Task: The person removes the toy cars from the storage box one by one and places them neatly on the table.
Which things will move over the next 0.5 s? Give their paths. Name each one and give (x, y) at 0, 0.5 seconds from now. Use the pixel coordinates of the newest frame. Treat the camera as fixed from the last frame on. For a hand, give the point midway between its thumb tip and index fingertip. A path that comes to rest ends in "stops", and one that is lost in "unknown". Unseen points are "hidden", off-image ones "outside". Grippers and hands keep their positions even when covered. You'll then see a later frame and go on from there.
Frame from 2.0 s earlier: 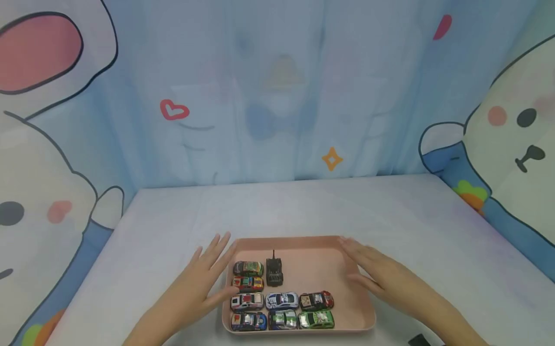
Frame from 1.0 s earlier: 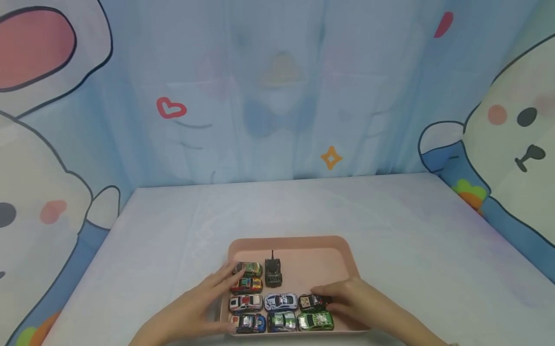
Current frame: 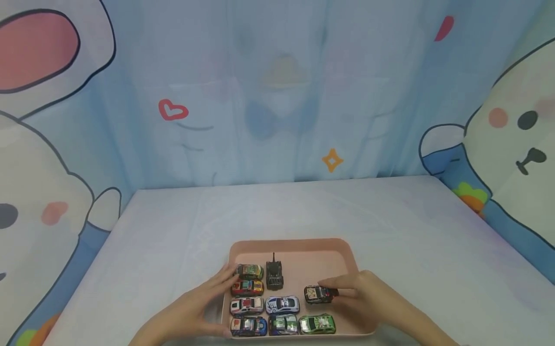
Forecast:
black and red toy car: (320, 294) (350, 228)
right hand: (340, 289) (368, 229)

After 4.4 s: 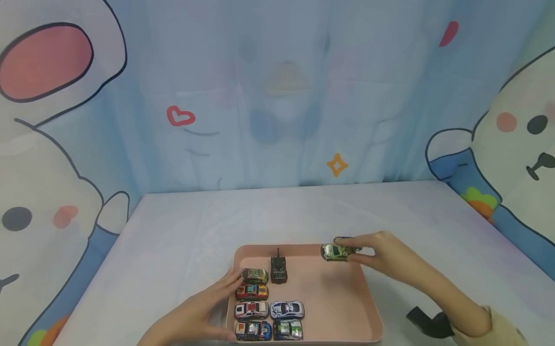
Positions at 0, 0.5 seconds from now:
light green toy car: (337, 252) (343, 221)
right hand: (355, 251) (359, 219)

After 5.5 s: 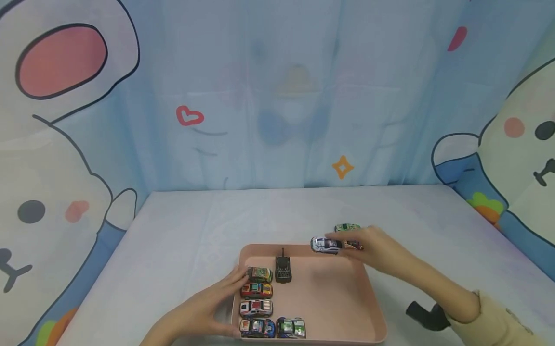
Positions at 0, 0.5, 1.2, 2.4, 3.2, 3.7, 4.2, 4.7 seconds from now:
white and blue toy car: (326, 245) (369, 216) (375, 228) stops
right hand: (347, 245) (385, 217) (391, 226) (391, 221) (334, 247) (308, 306) (300, 323) (302, 325)

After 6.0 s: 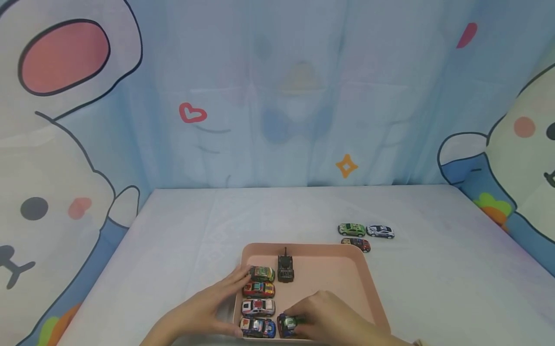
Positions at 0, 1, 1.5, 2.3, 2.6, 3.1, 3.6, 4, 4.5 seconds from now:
green, silver and navy toy car: (292, 325) (367, 241) (391, 240) (386, 247) stops
right hand: (303, 323) (380, 238) (404, 238) (397, 244) (397, 245) (397, 232) (353, 236) (297, 293) (274, 319)

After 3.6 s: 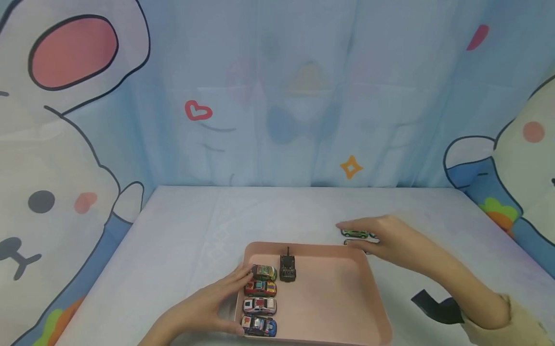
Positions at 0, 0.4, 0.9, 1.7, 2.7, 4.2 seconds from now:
blue and orange toy car: (258, 326) (258, 326) (258, 325) (255, 325) (287, 290) (415, 232)
right hand: (356, 237) (299, 293) (275, 318) (269, 325) (294, 286) (423, 231)

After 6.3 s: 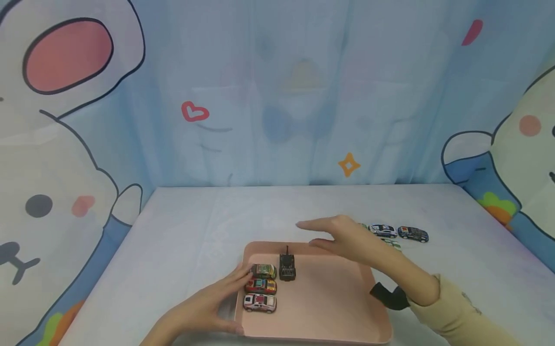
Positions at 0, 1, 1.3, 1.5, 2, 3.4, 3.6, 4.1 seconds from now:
white and red toy car: (259, 303) (259, 304) (255, 307) (255, 307) (256, 311) (327, 234) (346, 228) (393, 223)
right hand: (318, 234) (276, 300) (272, 304) (272, 305) (272, 306) (344, 232) (362, 226) (407, 222)

